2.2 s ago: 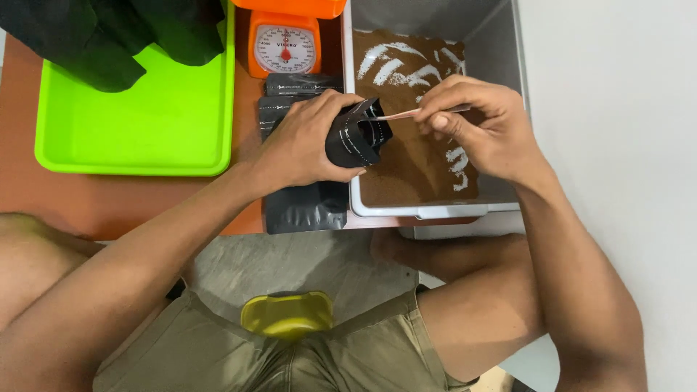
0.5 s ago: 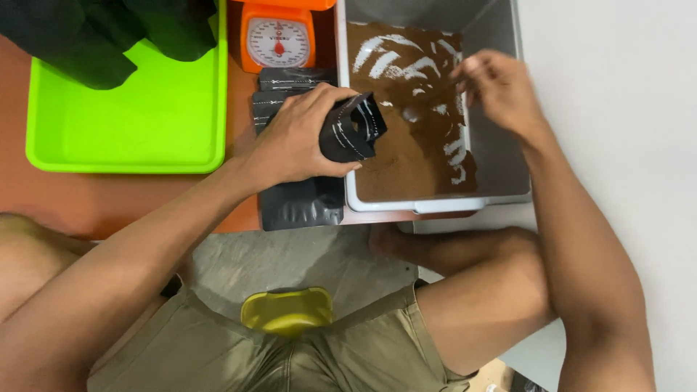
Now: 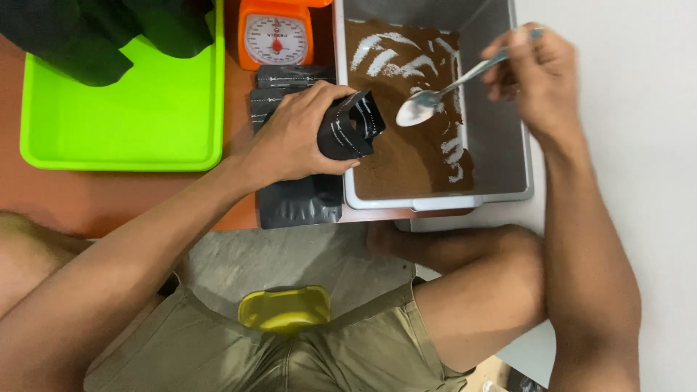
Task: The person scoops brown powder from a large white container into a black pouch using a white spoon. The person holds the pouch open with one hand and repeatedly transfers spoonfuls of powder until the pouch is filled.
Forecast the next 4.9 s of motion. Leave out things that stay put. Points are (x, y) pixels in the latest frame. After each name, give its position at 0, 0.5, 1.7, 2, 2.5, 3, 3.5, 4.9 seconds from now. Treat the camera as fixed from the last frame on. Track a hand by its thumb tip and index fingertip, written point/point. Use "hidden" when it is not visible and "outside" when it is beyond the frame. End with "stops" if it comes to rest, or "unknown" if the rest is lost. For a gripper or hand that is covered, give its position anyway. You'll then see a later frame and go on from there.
metal spoon: (463, 79) (454, 88) (398, 102) (404, 92) (409, 88) (431, 97) (414, 110) (404, 103)
right hand: (508, 34)/(483, 59) (493, 39)/(474, 66) (419, 97)/(404, 106) (444, 72)/(424, 85) (437, 63)/(421, 80) (469, 58)/(455, 78) (434, 74)/(423, 96) (427, 98)/(413, 112)

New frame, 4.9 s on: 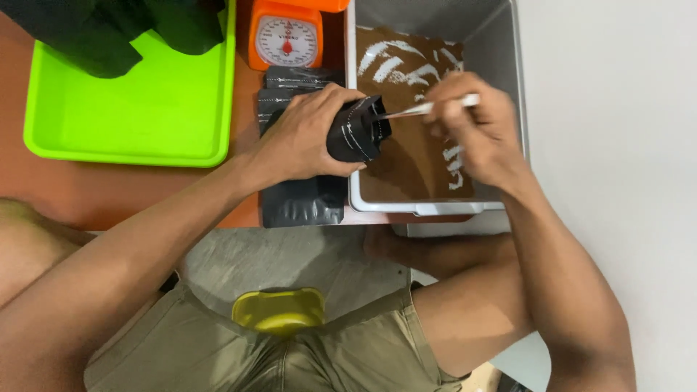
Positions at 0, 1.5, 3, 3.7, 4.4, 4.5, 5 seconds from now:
metal spoon: (417, 110) (469, 97) (442, 105) (419, 116) (394, 133) (389, 134) (461, 92)
right hand: (440, 106)/(425, 119) (487, 61)/(476, 85) (475, 65)/(458, 88) (454, 111)/(438, 122) (404, 118)/(390, 125) (397, 122)/(382, 129) (502, 56)/(484, 75)

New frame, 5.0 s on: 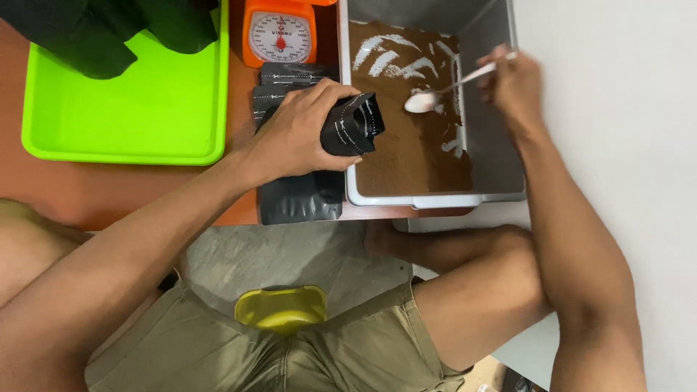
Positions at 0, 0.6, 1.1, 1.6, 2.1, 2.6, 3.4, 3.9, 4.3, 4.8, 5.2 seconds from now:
metal spoon: (457, 83) (416, 85) (445, 90) (462, 87) (460, 97) (404, 102) (387, 117) (434, 83) (446, 86) (463, 122) (471, 105)
right hand: (497, 45)/(480, 65) (449, 63)/(432, 77) (469, 58)/(458, 76) (506, 39)/(483, 65) (496, 42)/(477, 71) (439, 98)/(422, 103) (410, 108)/(396, 121) (462, 60)/(450, 72) (477, 54)/(466, 71) (472, 74)/(469, 101) (488, 51)/(482, 84)

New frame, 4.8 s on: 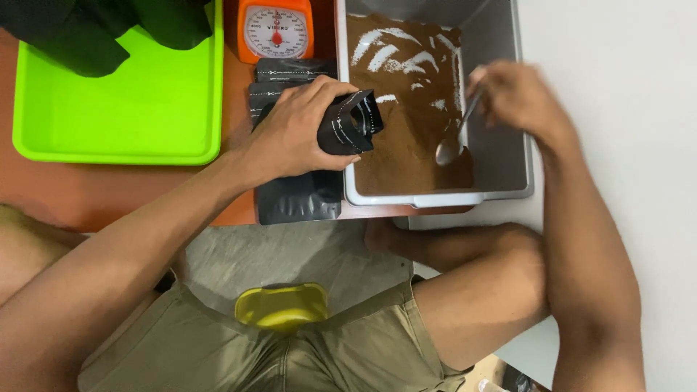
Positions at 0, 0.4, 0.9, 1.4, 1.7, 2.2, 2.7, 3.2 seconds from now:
metal spoon: (464, 118) (473, 101) (422, 111) (463, 76) (407, 99) (407, 96) (395, 103) (486, 66)
right hand: (473, 68)/(470, 95) (490, 44)/(483, 79) (448, 71)/(436, 93) (520, 19)/(494, 46) (441, 95)/(425, 101) (436, 90)/(416, 102) (416, 101)/(402, 108) (566, 17)/(525, 40)

